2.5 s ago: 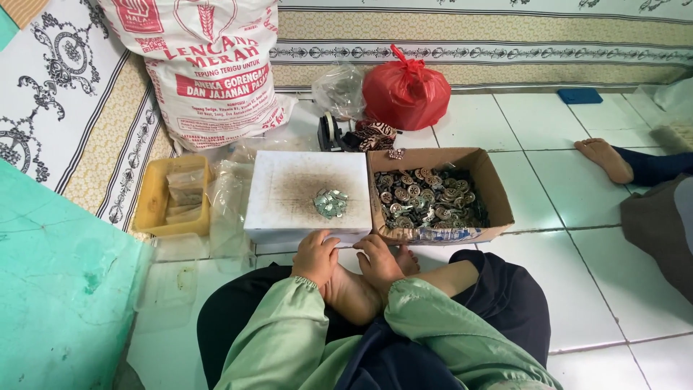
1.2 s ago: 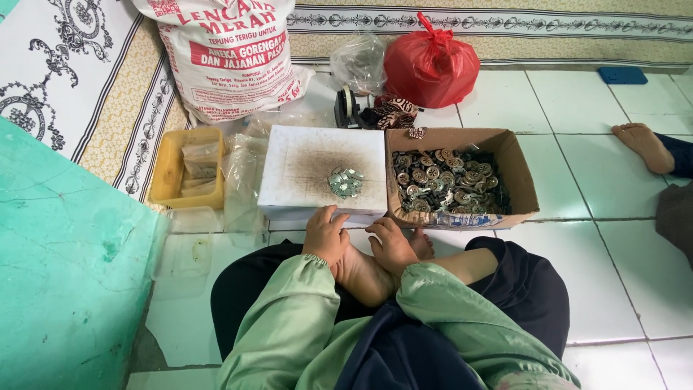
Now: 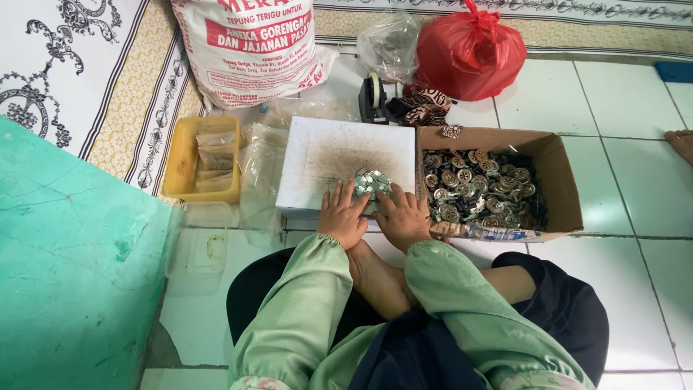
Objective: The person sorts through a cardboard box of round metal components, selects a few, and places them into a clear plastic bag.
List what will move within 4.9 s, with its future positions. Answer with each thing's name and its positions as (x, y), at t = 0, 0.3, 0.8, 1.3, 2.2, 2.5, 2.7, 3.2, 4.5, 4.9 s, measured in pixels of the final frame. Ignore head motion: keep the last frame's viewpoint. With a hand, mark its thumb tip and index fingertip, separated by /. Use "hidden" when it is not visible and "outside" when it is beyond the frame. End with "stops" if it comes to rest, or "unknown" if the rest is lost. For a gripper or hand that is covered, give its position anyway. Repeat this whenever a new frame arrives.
left hand: (365, 220)/(368, 195) (329, 219)/(328, 197) (293, 211)/(289, 200) (308, 247)/(305, 244) (336, 246)/(333, 235) (366, 226)/(361, 207) (366, 226)/(362, 207) (344, 245)/(345, 237) (358, 208)/(360, 182) (355, 208)/(358, 202)
right hand: (376, 215)/(380, 195) (376, 217)/(380, 195) (374, 222)/(379, 199) (354, 249)/(351, 227) (381, 225)/(380, 211) (375, 221)/(379, 201) (374, 224)/(376, 204) (349, 244)/(349, 239) (367, 210)/(368, 183) (365, 220)/(366, 201)

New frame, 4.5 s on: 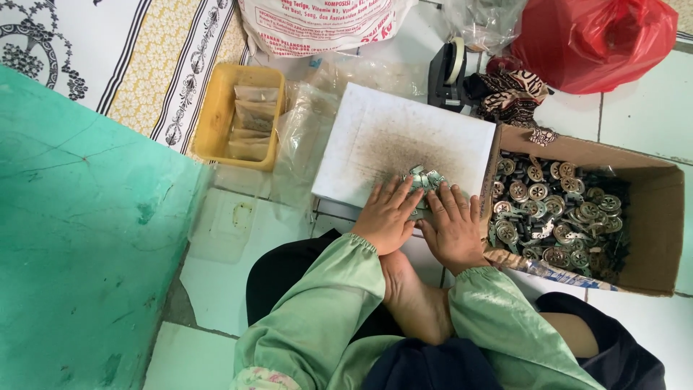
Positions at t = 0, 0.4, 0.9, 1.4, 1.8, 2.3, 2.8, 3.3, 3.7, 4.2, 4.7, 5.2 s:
left hand: (412, 221)/(421, 189) (409, 222)/(413, 213) (400, 242)/(409, 227) (380, 293)/(385, 271) (380, 293)/(383, 275) (381, 283)/(383, 267) (419, 220)/(427, 195) (413, 226)/(422, 195) (421, 243)/(438, 214) (466, 294)/(492, 263) (473, 288)/(491, 259) (469, 290)/(486, 263)
right hand: (421, 222)/(430, 191) (417, 235)/(424, 214) (403, 252)/(404, 232) (387, 290)/(386, 266) (394, 290)/(394, 263) (392, 288)/(392, 262) (421, 225)/(427, 203) (418, 229)/(428, 200) (428, 247)/(438, 228) (498, 279)/(498, 262) (491, 278)/(495, 264) (493, 270)/(499, 252)

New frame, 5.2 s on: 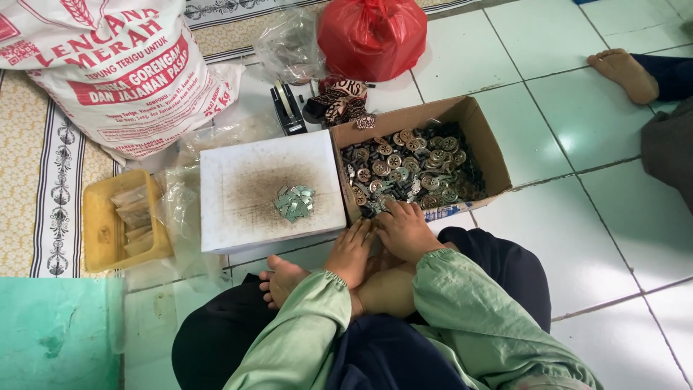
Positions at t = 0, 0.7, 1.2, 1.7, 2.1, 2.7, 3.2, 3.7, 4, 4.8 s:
left hand: (372, 259)/(373, 230) (374, 261)/(375, 232) (384, 246)/(385, 216) (382, 245)/(384, 213) (379, 240)/(383, 212) (378, 232)/(384, 214) (375, 233)/(384, 212) (375, 235)/(381, 213) (377, 235)/(384, 212) (376, 251)/(377, 226)
right hand: (380, 234)/(381, 218) (381, 238)/(384, 231) (398, 214)/(395, 209) (435, 182)/(438, 167) (406, 188)/(402, 183) (438, 175)/(439, 161) (455, 171)/(447, 168) (441, 176)/(432, 178) (422, 183)/(415, 183) (395, 223)/(389, 227)

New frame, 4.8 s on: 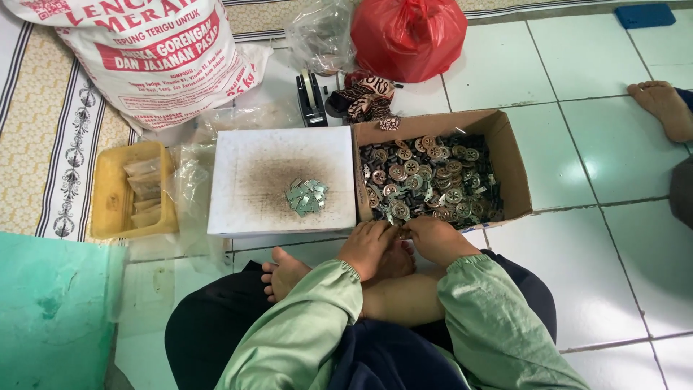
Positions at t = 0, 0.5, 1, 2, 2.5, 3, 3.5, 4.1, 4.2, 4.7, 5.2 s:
clear plastic bag: hidden hidden hidden (197, 181) (203, 196) (310, 225) (384, 259) (342, 299) (341, 306) (373, 304) (372, 318)
left hand: (389, 252)/(394, 227) (380, 257)/(384, 236) (312, 240)/(304, 208) (211, 197)/(203, 200) (203, 199)/(197, 197) (254, 245)/(253, 251) (340, 272)/(333, 277) (326, 279)/(334, 270) (326, 283)/(336, 273) (350, 304)/(341, 299) (360, 308)/(348, 310)
right hand: (413, 227)/(406, 230) (399, 232)/(396, 220) (322, 231)/(317, 199) (188, 168)/(179, 158) (212, 182)/(208, 182) (375, 169)/(376, 172) (436, 224)/(434, 213) (347, 337)/(340, 321) (355, 326)/(349, 318) (397, 289)/(394, 290) (382, 304)/(385, 294)

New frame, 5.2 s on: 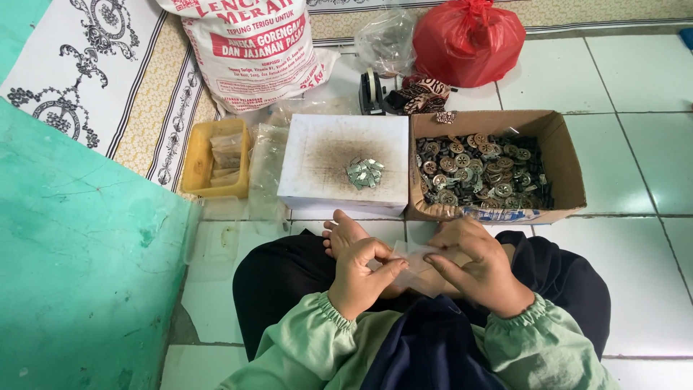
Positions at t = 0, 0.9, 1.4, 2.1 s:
clear plastic bag: (417, 266) (391, 276) (402, 249) (397, 230)
left hand: (405, 260)/(394, 262) (381, 279)/(381, 267) (387, 246)/(396, 228) (378, 237)/(394, 223)
right hand: (428, 252)/(431, 242) (406, 302)/(392, 289) (411, 269)/(408, 260) (393, 245)/(401, 230)

